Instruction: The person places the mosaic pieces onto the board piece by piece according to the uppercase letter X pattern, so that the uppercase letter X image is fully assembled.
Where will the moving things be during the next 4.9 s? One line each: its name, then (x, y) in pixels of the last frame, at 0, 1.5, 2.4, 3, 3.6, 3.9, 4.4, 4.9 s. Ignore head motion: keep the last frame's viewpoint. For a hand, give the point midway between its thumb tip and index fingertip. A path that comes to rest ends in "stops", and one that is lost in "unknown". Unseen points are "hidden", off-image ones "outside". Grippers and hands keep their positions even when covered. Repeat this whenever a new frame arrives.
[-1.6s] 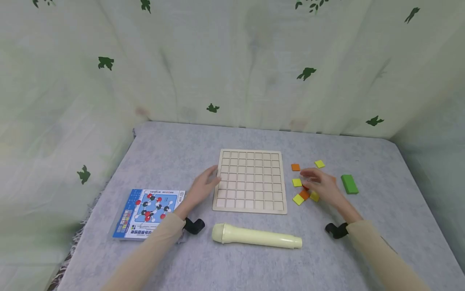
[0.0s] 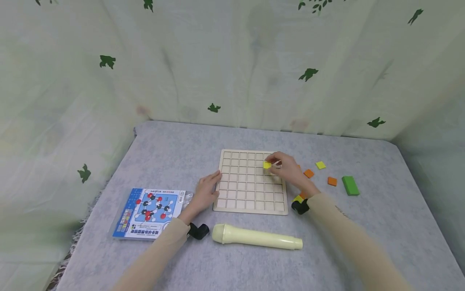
yellow square tile: (267, 166) (235, 162) stops
orange square tile: (296, 168) (296, 168) (295, 167) (269, 164) stops
right hand: (260, 165) (254, 157) (289, 166) (263, 162) (263, 161) (279, 156) (311, 159) (312, 164)

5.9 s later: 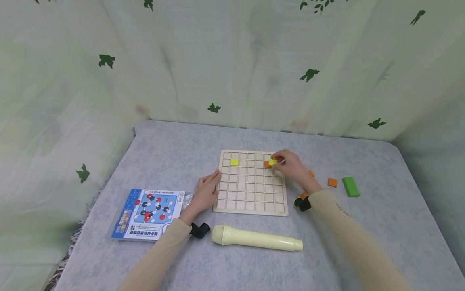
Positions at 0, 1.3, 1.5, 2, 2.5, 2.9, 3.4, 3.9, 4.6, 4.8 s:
yellow square tile: (272, 162) (243, 170) stops
orange square tile: (311, 174) (311, 174) (310, 174) (309, 174) (298, 169) (266, 170) (259, 171) stops
right hand: (265, 162) (257, 164) (283, 164) (301, 173) (289, 169) (258, 170) (253, 170) (275, 166) (297, 184) (294, 184)

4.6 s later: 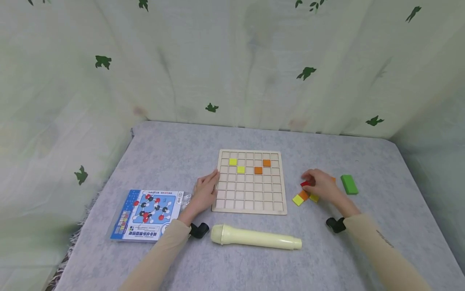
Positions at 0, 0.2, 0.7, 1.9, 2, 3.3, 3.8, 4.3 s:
red square tile: (306, 184) (303, 183) (277, 174) (249, 178) stops
right hand: (295, 183) (293, 183) (265, 175) (245, 174) (246, 174) (298, 183) (302, 196) (297, 196)

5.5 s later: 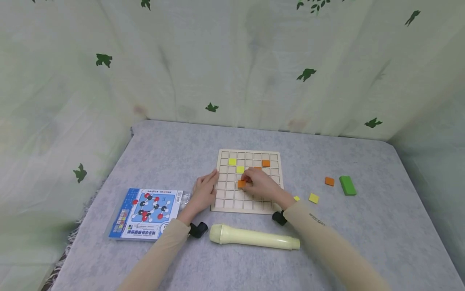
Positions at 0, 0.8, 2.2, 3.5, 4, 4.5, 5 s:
yellow square tile: (296, 198) hidden (261, 188) stops
orange square tile: (329, 181) (329, 181) (329, 181) (329, 180) (321, 182) (265, 181) (231, 193)
right hand: (236, 184) (250, 181) (255, 188) (319, 180) (312, 182) (258, 181) (223, 193)

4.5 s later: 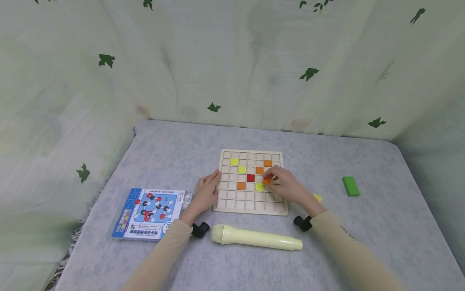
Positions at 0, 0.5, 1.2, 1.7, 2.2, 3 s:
orange square tile: (267, 181) (233, 193) stops
yellow square tile: (318, 198) (318, 198) (318, 198) (318, 198) (312, 195) (270, 195)
right hand: (260, 182) (225, 193) (248, 184) (306, 190) (302, 194) (260, 197)

